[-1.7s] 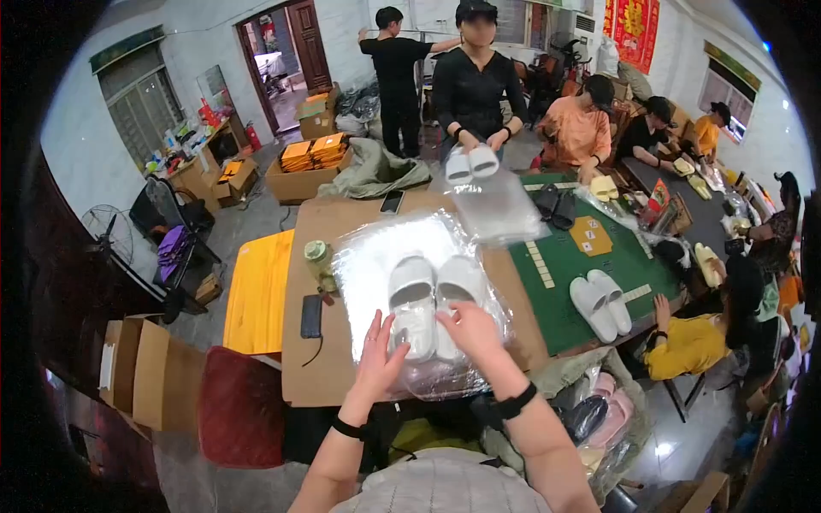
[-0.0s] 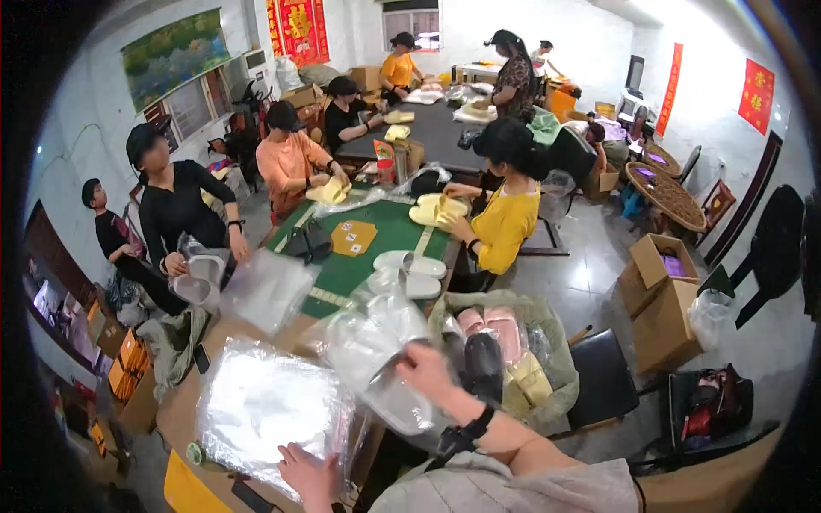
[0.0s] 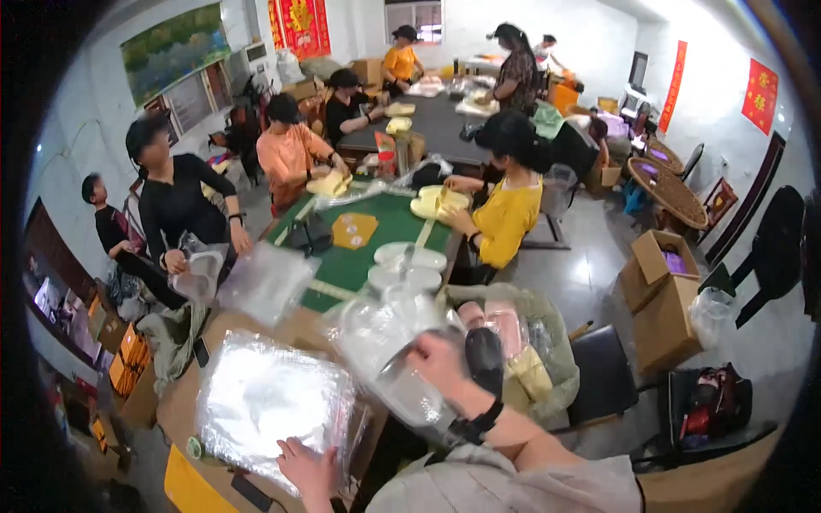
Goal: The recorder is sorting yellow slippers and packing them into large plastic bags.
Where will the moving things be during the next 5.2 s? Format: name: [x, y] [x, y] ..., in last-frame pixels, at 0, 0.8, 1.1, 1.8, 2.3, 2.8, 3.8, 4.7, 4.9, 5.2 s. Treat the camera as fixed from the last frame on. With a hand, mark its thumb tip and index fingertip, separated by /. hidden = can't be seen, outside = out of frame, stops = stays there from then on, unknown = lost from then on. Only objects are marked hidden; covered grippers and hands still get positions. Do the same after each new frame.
white slipper pair in clear bag: [391, 357] [490, 358] stops
pair of white slippers: [407, 267] [407, 267] [407, 267] [406, 265] [366, 325] [364, 364] hidden hidden hidden hidden
left hand: [333, 454]/[288, 441] [328, 454]/[283, 443] [329, 455]/[282, 444] [336, 462]/[287, 451] [335, 465]/[288, 453] [337, 458]/[290, 455] outside outside outside outside
right hand: [410, 353]/[416, 351] [485, 362]/[497, 363] [486, 365]/[497, 367] [401, 289]/[403, 278] [368, 342]/[363, 338] [361, 372]/[364, 365] unknown

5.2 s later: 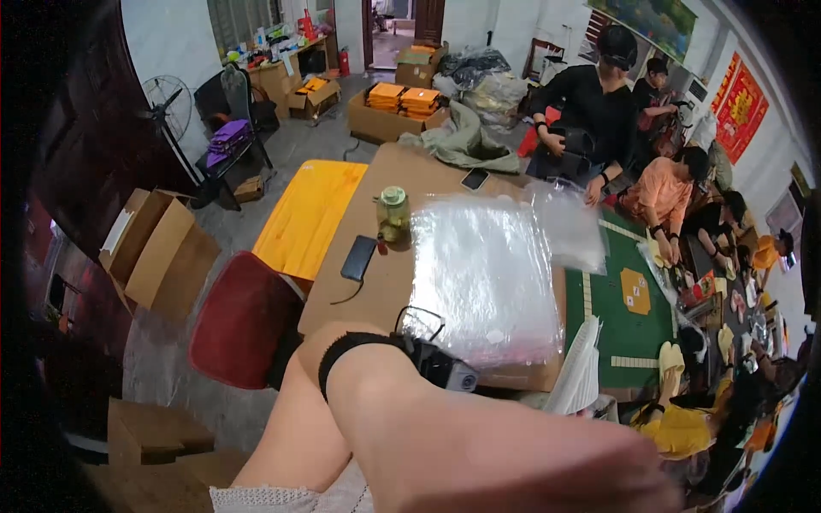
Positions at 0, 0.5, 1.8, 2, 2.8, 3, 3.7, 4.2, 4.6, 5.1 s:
pair of white slippers: hidden [564, 392] [510, 370] [512, 327] [497, 307] [496, 306] [542, 388] [564, 453] stops
clear plastic bag: hidden [478, 281] [508, 311] [512, 309] [491, 315] [489, 313] [538, 384] [555, 457] stops
left hand: [588, 484]/[625, 451] [473, 350]/[484, 333] [505, 370]/[520, 356] [506, 392]/[524, 377] [458, 315]/[450, 281] [458, 321]/[451, 284] [454, 326]/[449, 287] [445, 323]/[442, 286] [435, 323]/[434, 286] [438, 327]/[436, 290]

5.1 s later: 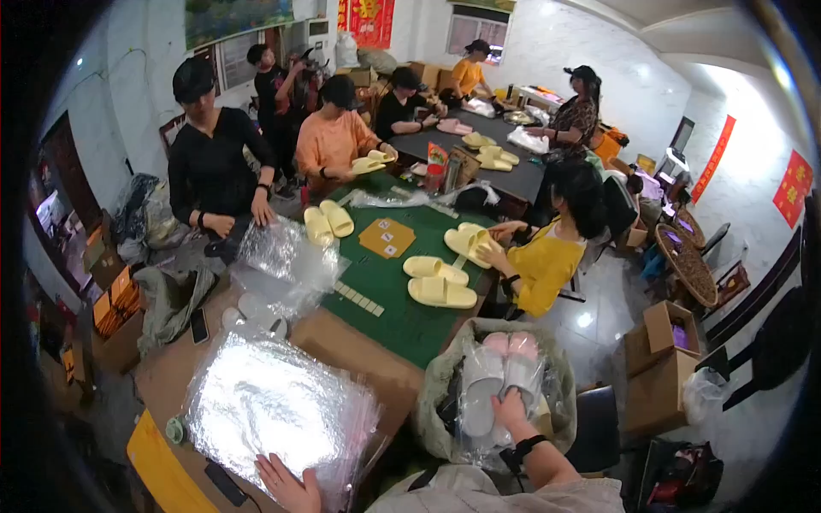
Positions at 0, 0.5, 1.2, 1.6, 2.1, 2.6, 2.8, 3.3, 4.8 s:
pair of white slippers: [500, 387] [490, 368] stops
pair of yellow slippers: [439, 282] [439, 282] [429, 295] [386, 341] [384, 362] [352, 350] [295, 422] [348, 391] [376, 448]
clear plastic bag: [500, 395] [490, 372] stops
left hand: [307, 473]/[270, 456] [305, 474]/[268, 458] [307, 481]/[270, 466] [304, 476]/[267, 461] [307, 478]/[270, 461] [312, 472]/[273, 457] [312, 472]/[279, 454] [317, 465]/[276, 450] [307, 444]/[300, 429]
right hand: [494, 396]/[511, 393] [450, 337]/[459, 333] [410, 335]/[414, 327] [396, 359]/[396, 353] [385, 366]/[386, 359] [369, 357]/[370, 346] [314, 424]/[316, 409] [351, 385]/[365, 381] [396, 444]/[395, 432]

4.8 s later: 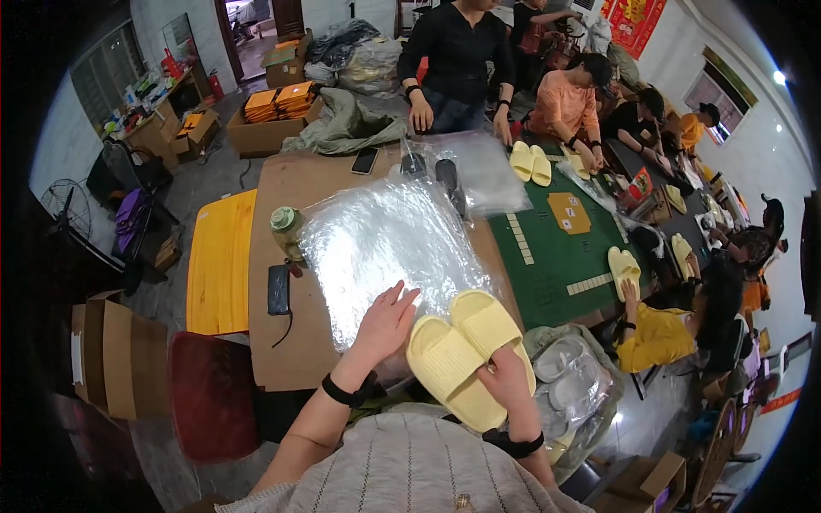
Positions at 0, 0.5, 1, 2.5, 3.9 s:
pair of yellow slippers: [470, 355] [457, 339] [453, 334] [416, 277] [580, 414]
clear plastic bag: [395, 269] [397, 268] [397, 264] [412, 288] [568, 420]
left hand: [413, 310]/[415, 294] [424, 328]/[433, 307] [422, 331]/[434, 308] [388, 317]/[387, 285] [363, 302]/[354, 276]
right hand: [477, 366]/[485, 357] [450, 341]/[465, 341] [448, 339]/[461, 337] [437, 364]/[442, 341] [576, 418]/[573, 419]

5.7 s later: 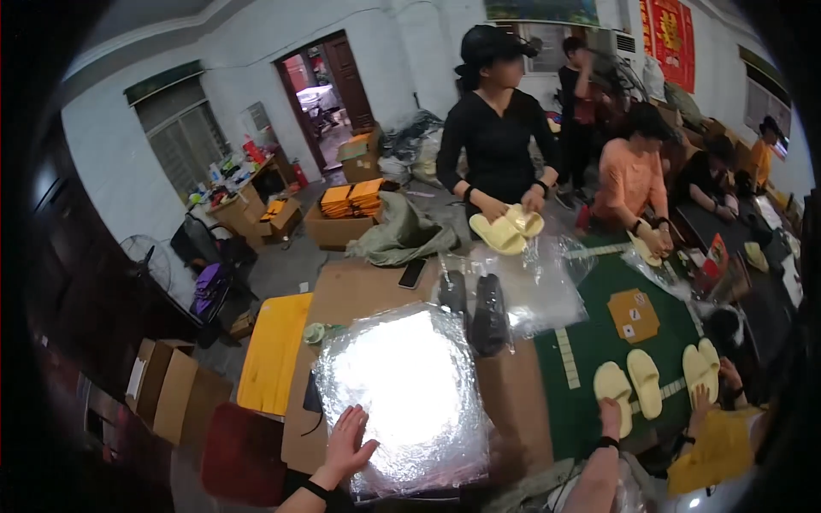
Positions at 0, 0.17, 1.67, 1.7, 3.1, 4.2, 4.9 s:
pair of yellow slippers: [627, 390] [604, 392] [530, 417] [534, 416] [523, 471] [442, 494] [438, 463]
left hand: [370, 446]/[357, 417] [369, 443]/[356, 413] [381, 437]/[370, 411] [380, 438]/[368, 412] [386, 455]/[386, 423] [379, 433]/[394, 424] [408, 476]/[422, 455]
right hand: [591, 397]/[593, 397] [560, 402]/[563, 402] [532, 426]/[536, 429] [535, 423]/[539, 427] [523, 478]/[538, 466] [450, 505]/[459, 499] [437, 473]/[447, 473]

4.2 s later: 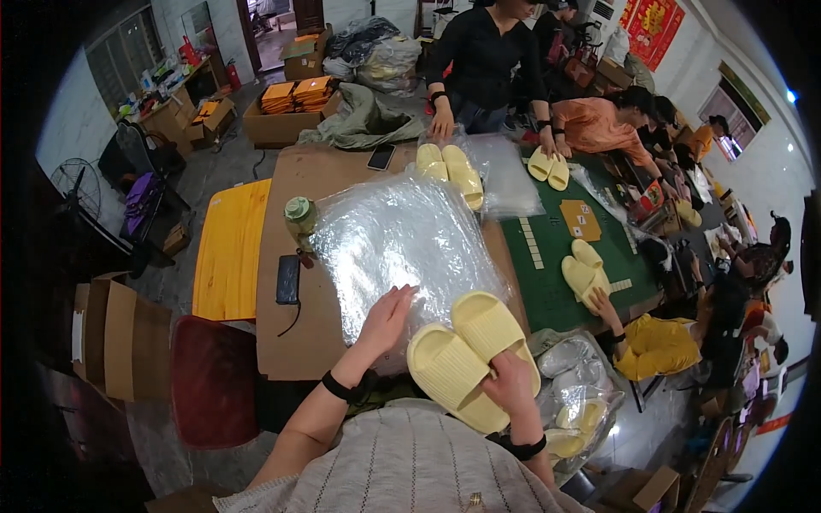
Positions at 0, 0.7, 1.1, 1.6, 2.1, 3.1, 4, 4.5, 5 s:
pair of yellow slippers: [472, 359] [460, 329] [435, 318] [422, 298] [413, 274] [413, 275] [457, 298] [575, 400] [568, 410]
clear plastic bag: [404, 263] [400, 266] [400, 269] [404, 277] [399, 275] [414, 278] [458, 305] [569, 405] [562, 415]
left hand: [407, 298]/[414, 291] [448, 338]/[459, 313] [441, 336]/[454, 310] [451, 356]/[464, 332] [429, 353]/[437, 317] [388, 300]/[376, 265] [376, 291]/[368, 262] [372, 293]/[366, 266] unknown
right hand: [480, 371]/[490, 362] [463, 338]/[474, 336] [446, 327]/[449, 317] [435, 304]/[437, 309] [418, 289]/[432, 272] [416, 290]/[441, 278] [455, 297]/[462, 294] [574, 398]/[577, 405] [557, 409]/[566, 417]

